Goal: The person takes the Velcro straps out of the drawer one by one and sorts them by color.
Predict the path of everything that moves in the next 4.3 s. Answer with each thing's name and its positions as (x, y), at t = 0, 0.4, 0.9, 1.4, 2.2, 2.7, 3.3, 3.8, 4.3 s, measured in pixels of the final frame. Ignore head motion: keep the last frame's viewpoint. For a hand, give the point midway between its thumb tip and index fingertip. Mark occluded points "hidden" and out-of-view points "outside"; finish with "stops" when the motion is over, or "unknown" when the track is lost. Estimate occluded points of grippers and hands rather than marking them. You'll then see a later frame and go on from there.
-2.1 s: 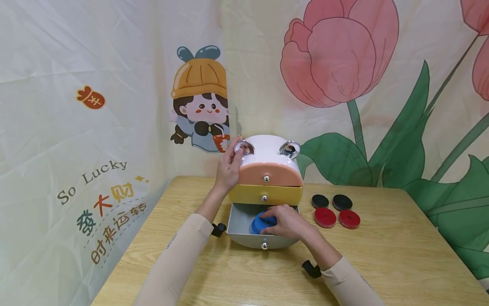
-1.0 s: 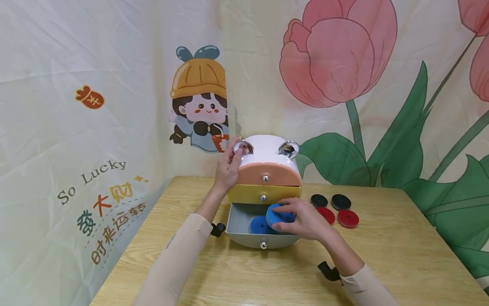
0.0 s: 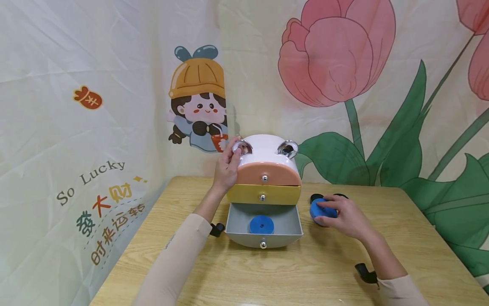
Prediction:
blue Velcro strap roll: (323, 211) (333, 216) (346, 223) (356, 232) (358, 237) stops
right hand: (303, 210) (312, 217) (325, 224) (334, 231) (337, 235) (336, 233) (315, 208) (293, 205) (283, 208)

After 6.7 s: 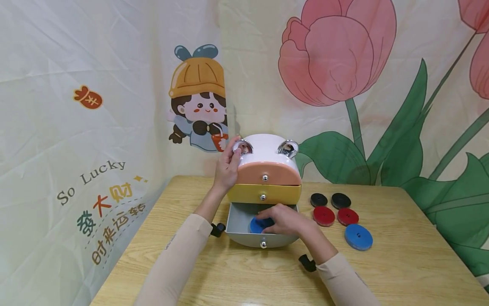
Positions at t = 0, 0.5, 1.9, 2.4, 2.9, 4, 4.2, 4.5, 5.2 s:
blue Velcro strap roll: (262, 224) (262, 225) (263, 223) (262, 220) (271, 218) (309, 208) (314, 208) (319, 214) (324, 231)
right hand: (246, 224) (247, 227) (246, 223) (246, 220) (255, 218) (294, 208) (298, 208) (302, 214) (309, 231)

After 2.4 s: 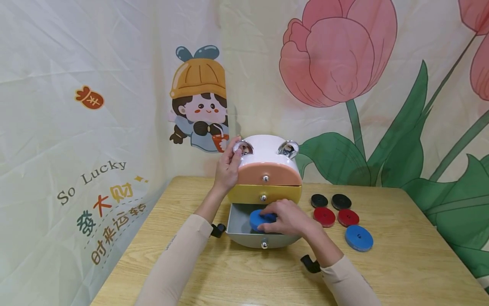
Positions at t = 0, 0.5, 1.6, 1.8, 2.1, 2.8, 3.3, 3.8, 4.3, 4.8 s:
blue Velcro strap roll: (263, 220) (271, 218) (310, 208) (315, 208) (320, 215) (325, 231) (326, 236) (328, 236) stops
right hand: (246, 220) (255, 219) (294, 208) (299, 208) (302, 215) (309, 232) (310, 236) (311, 237) (313, 238) (314, 240)

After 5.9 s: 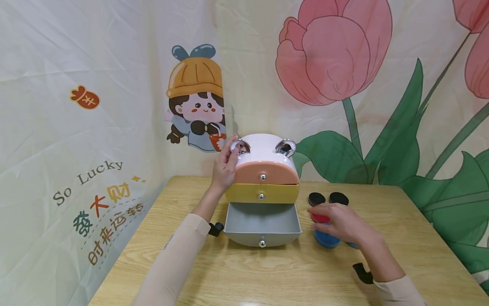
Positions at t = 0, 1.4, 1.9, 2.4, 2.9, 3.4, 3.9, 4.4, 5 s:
gray drawer with silver knob: (262, 231) (262, 231) (262, 231) (262, 232) (262, 231) (263, 226) (263, 223) (262, 218) (262, 215)
right hand: (296, 218) (252, 224) (245, 236) (247, 243) (248, 243) (250, 237) (249, 232) (248, 226) (247, 221)

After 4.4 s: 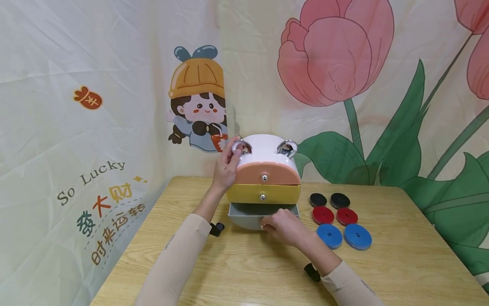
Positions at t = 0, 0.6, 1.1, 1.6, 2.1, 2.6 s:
right hand: (249, 226) (248, 221) (248, 218) (247, 216) stops

